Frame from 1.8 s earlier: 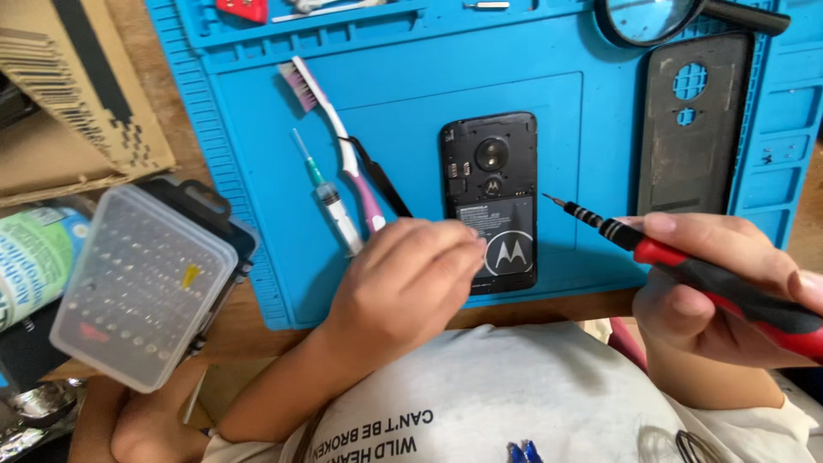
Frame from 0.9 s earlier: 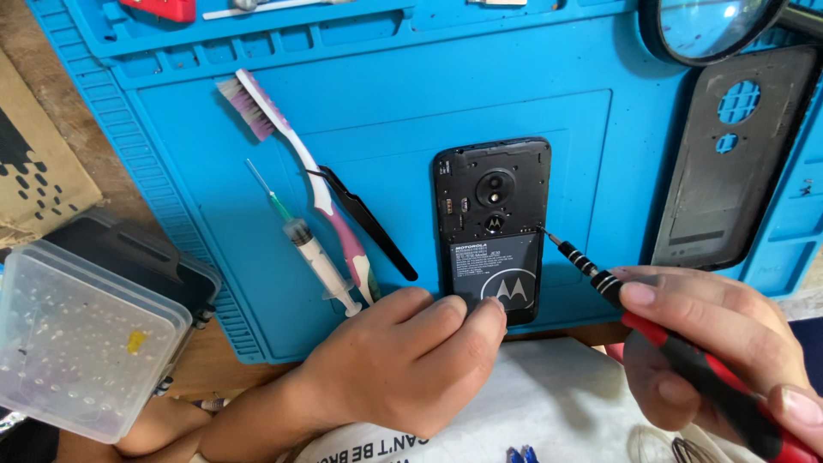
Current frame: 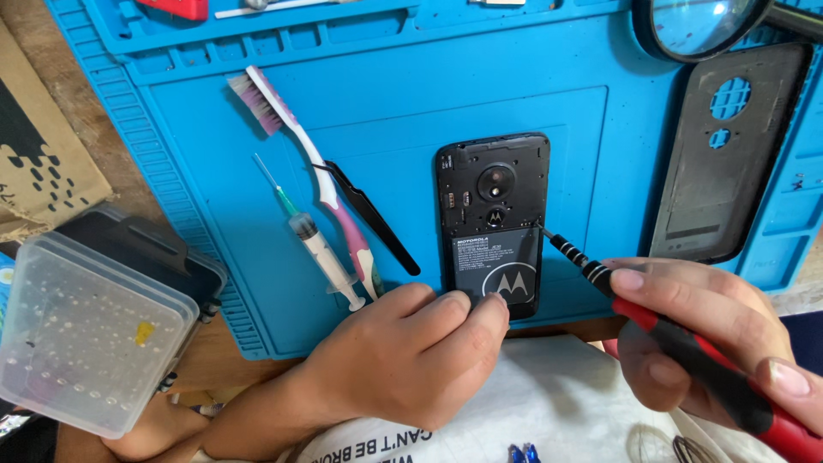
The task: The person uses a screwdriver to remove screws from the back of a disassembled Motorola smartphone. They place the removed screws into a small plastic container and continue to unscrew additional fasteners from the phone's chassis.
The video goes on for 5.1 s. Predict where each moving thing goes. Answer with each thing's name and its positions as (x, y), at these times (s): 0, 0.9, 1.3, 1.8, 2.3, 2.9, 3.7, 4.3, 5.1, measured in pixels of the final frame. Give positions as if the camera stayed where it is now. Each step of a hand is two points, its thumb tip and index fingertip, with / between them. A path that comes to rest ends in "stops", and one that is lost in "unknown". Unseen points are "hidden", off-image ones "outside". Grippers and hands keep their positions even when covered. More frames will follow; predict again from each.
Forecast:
red and black precision screwdriver: (694, 354) (706, 244) (699, 245) (700, 250) (720, 259) (702, 330) (694, 322) (698, 316) (700, 304)
small metal screwdriver bit: (547, 234) (536, 296) (528, 296) (527, 295) (547, 277) (555, 234) (550, 229) stops
left hand: (506, 341)/(503, 319) (516, 322)/(513, 282) (510, 312)/(508, 286) (511, 316)/(511, 286) (518, 312)/(497, 279) (482, 266)/(478, 237) stops
right hand: (647, 348)/(637, 273) (756, 253)/(758, 175) (741, 252)/(744, 174) (740, 262)/(749, 180) (789, 286)/(693, 262) (684, 329)/(657, 264) (675, 339)/(657, 269) (684, 304)/(651, 254) (714, 340)/(663, 278)

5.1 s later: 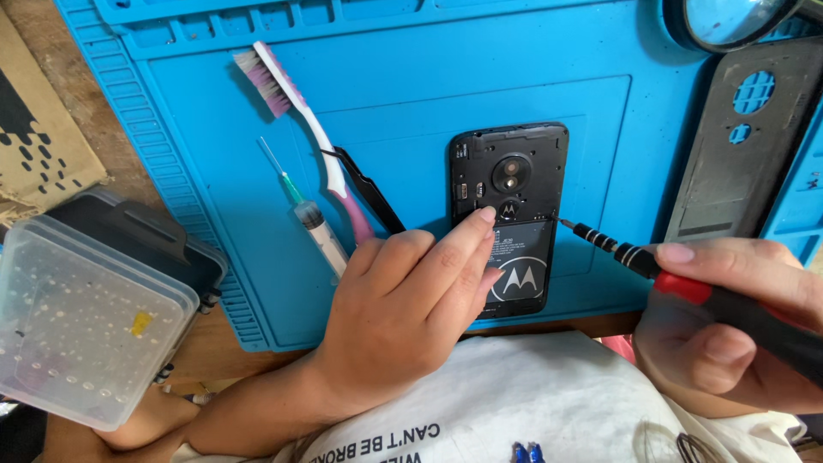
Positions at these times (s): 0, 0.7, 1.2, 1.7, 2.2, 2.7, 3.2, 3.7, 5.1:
red and black precision screwdriver: (720, 304) (734, 179) (724, 174) (735, 189) (725, 279) (721, 268) (723, 264) (711, 315) (701, 326)
small metal screwdriver bit: (566, 223) (582, 217) (577, 209) (586, 213) (577, 221) (574, 220) (577, 218) (573, 227) (571, 221)
right hand: (738, 342)/(680, 276) (781, 176)/(715, 175) (769, 172)/(709, 175) (791, 196)/(725, 175) (770, 327)/(761, 284) (778, 305)/(761, 260) (778, 304)/(778, 256) (766, 347)/(672, 278) (709, 334)/(670, 274)

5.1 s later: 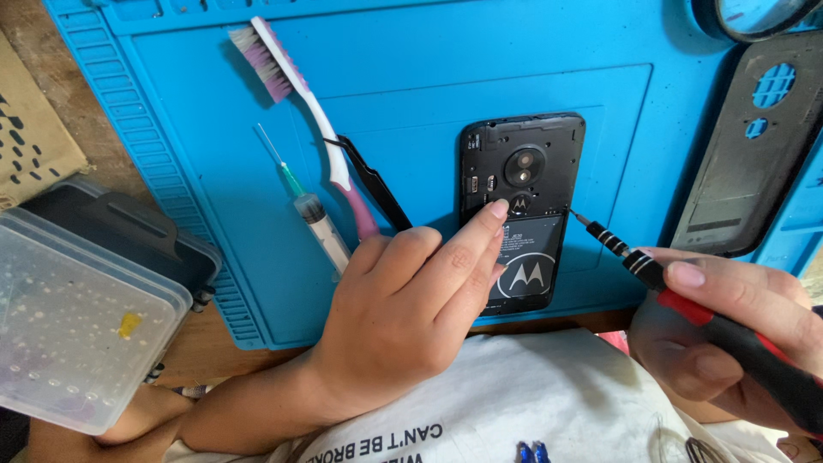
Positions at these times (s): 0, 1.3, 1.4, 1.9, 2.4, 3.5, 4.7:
red and black precision screwdriver: (714, 328) (727, 328) (727, 325) (726, 323) (785, 293) outside outside
left hand: (500, 253)/(493, 235) (501, 251)/(495, 234) (500, 252)/(493, 233) (499, 251)/(493, 234) (602, 359)/(627, 348) unknown
right hand: (723, 337)/(681, 274) (728, 348)/(695, 287) (725, 332)/(689, 280) (723, 325)/(685, 278) (676, 248)/(797, 238) (731, 398)/(806, 340) (718, 381)/(821, 355)

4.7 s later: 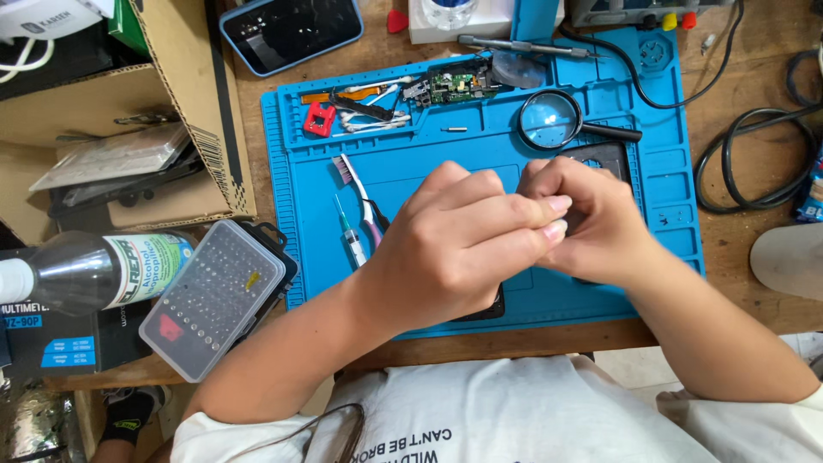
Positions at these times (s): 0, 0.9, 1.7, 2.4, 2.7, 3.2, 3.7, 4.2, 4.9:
red and black precision screwdriver: (566, 219) (568, 216) (572, 220) (556, 197) (568, 219) (570, 179) (709, 167) (737, 196) (772, 306)
small metal screwdriver bit: hidden hidden hidden hidden hidden hidden (577, 220) (607, 237) hidden
left hand: (540, 228)/(553, 228) (546, 219)/(552, 226) (548, 221)/(551, 228) (544, 206)/(532, 218) (548, 211)/(539, 229) (524, 155)/(567, 122) (550, 247)/(553, 225) (579, 243)/(580, 243) (608, 277)/(611, 288)
right hand: (512, 238)/(544, 218) (514, 230)/(541, 212) (527, 224)/(536, 227) (512, 231)/(526, 195) (523, 215)/(552, 216) (525, 203)/(532, 194) (732, 148)/(699, 152) (762, 182)/(727, 180) (764, 302)/(743, 281)

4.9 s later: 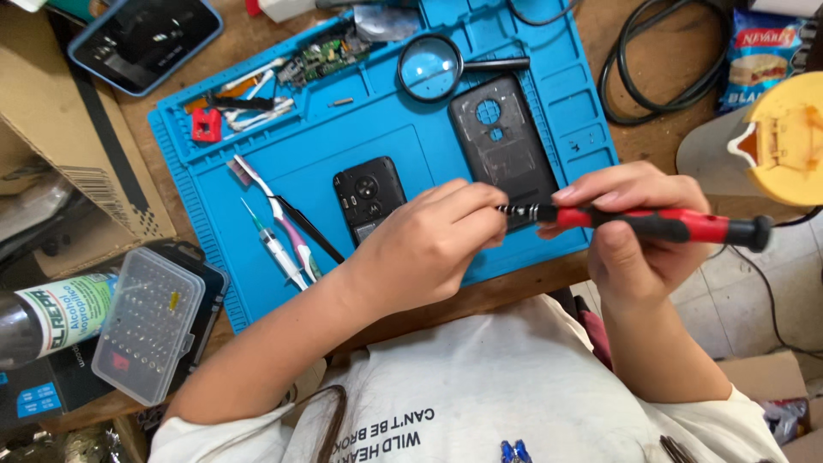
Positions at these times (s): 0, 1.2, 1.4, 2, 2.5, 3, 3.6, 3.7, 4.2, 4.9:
red and black precision screwdriver: (630, 223) (415, 230) (465, 187) (357, 94) (361, 94) (338, 106) (342, 197) (352, 233) (354, 260) (355, 243)
small metal screwdriver bit: (341, 102) (341, 102) (341, 102) (341, 102) (341, 102) (324, 125) (296, 164) (283, 177) (302, 186) (297, 162)
left hand: (485, 226)/(490, 236) (340, 223)/(349, 227) (324, 214)/(334, 225) (326, 199)/(321, 205) (297, 169)/(303, 172) (284, 161)/(292, 160) (274, 173)/(286, 169) (256, 168)/(274, 164) (278, 172)/(296, 169) (280, 183)/(294, 178)
right hand: (615, 221)/(606, 201) (405, 244)/(397, 221) (441, 202)/(445, 175) (325, 91)/(334, 94) (373, 99)/(345, 96) (325, 96)/(329, 99) (311, 194)/(299, 184) (319, 229)/(313, 223) (327, 264)/(325, 259) (328, 242)/(321, 242)

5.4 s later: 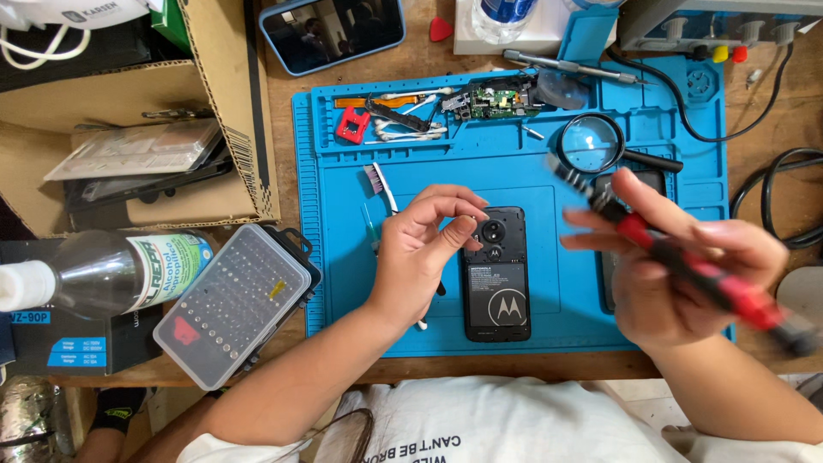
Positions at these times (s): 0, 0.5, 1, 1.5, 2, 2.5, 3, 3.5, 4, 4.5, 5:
red and black precision screwdriver: (669, 252) (661, 255) (652, 255) (645, 248) (645, 246) (642, 243) (641, 243) (641, 242) (659, 257) (616, 276) (611, 261)
small metal screwdriver bit: (553, 163) (508, 230) (502, 236) (500, 231) (500, 231) (499, 229) (498, 229) (499, 228) (537, 239) (526, 256) (521, 252)
left hand: (474, 218)/(482, 219) (480, 224)/(490, 223) (480, 229)/(491, 228) (480, 226)/(491, 225) (481, 226)/(491, 225) (481, 225)/(491, 226) (481, 225)/(491, 226) (480, 226)/(490, 225) (492, 232)/(497, 212) (494, 243)/(516, 221) (493, 245)/(515, 221)
right hand: (653, 261)/(705, 247) (653, 266)/(676, 237) (645, 265)/(666, 239) (637, 256)/(661, 231) (635, 254)/(660, 230) (632, 252)/(655, 228) (633, 252)/(655, 228) (637, 254)/(657, 227) (634, 264)/(673, 235) (585, 281)/(616, 253) (582, 264)/(612, 242)

